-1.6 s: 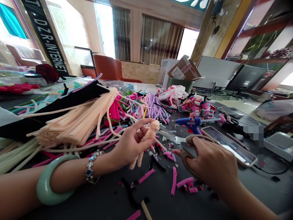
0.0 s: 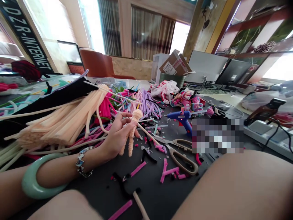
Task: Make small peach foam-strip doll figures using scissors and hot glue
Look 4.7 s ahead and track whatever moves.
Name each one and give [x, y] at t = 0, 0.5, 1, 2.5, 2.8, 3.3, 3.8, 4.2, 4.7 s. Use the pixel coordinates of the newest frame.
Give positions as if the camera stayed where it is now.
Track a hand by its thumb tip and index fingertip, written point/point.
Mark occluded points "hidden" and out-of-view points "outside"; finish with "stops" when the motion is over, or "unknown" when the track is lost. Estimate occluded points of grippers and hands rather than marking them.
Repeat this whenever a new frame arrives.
peach doll figure: [133, 127] [132, 128] [133, 129] [131, 130] [130, 130] [133, 134] [134, 136] stops
beige-handled scissors: [172, 149] [172, 149] [173, 147] [178, 124] [169, 133] [166, 145] stops
left hand: [136, 122]/[132, 117] [137, 123]/[132, 119] [137, 122]/[132, 121] [143, 124]/[138, 130] [141, 124]/[142, 128] [144, 130]/[142, 136] [146, 134]/[138, 145] [146, 134]/[139, 144] [146, 136]/[140, 144]

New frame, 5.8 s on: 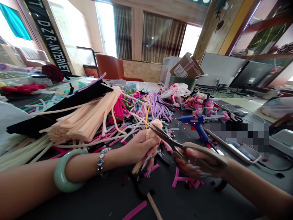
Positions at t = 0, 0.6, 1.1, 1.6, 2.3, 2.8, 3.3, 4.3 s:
peach doll figure: [150, 138] [150, 138] [150, 139] [151, 140] [151, 141] [152, 141] [150, 138] [159, 141]
beige-handled scissors: [179, 147] [179, 146] [180, 147] [181, 149] [181, 151] [182, 152] [184, 150] [197, 151]
left hand: [163, 139]/[151, 152] [161, 139]/[151, 151] [163, 139]/[153, 150] [162, 140]/[152, 152] [163, 141]/[151, 155] [164, 142]/[155, 153] [162, 142]/[153, 151] [172, 142]/[160, 159]
right hand: [187, 150]/[188, 166] [189, 150]/[188, 163] [188, 151]/[188, 164] [190, 154]/[189, 166] [189, 157]/[191, 169] [193, 158]/[191, 171] [194, 155]/[193, 165] [212, 157]/[207, 168]

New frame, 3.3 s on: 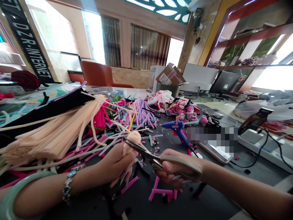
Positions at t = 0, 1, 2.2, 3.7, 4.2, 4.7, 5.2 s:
peach doll figure: [128, 150] [138, 152] [136, 142] [139, 146] [138, 143] [140, 145] [142, 149]
beige-handled scissors: [158, 161] [171, 160] [171, 149] [167, 161] [169, 154] [169, 150] [169, 149]
left hand: [140, 153]/[131, 163] [151, 152]/[139, 171] [151, 142]/[142, 143] [137, 130]/[148, 147] [136, 129]/[144, 144] [140, 130]/[141, 162] [141, 135]/[139, 165]
right hand: [164, 166]/[168, 175] [180, 165]/[182, 176] [181, 154]/[178, 168] [172, 171]/[171, 168] [171, 167]/[172, 165] [172, 157]/[171, 151] [170, 155]/[172, 150]

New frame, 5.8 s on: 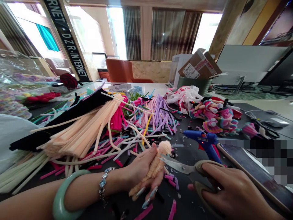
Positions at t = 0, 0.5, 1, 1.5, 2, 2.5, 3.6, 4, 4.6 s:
peach doll figure: [156, 165] [159, 163] [158, 162] [158, 159] [158, 157] [157, 155] [154, 146] [151, 145] [148, 144]
beige-handled scissors: [193, 171] [190, 168] [192, 168] [191, 166] [194, 164] [190, 168] [189, 167] [188, 165] [187, 156]
left hand: [156, 143]/[159, 182] [160, 142]/[165, 174] [160, 142]/[157, 177] [159, 142]/[162, 173] [158, 139]/[161, 171] [157, 137]/[163, 161] [149, 136]/[154, 136] [147, 136]/[151, 137] [146, 136]/[148, 137]
right hand: [196, 180]/[195, 173] [194, 178]/[195, 169] [194, 178]/[197, 171] [193, 177]/[198, 171] [197, 171]/[201, 171] [193, 180]/[197, 172] [192, 173]/[196, 167] [193, 171]/[196, 165] [194, 162]/[196, 160]

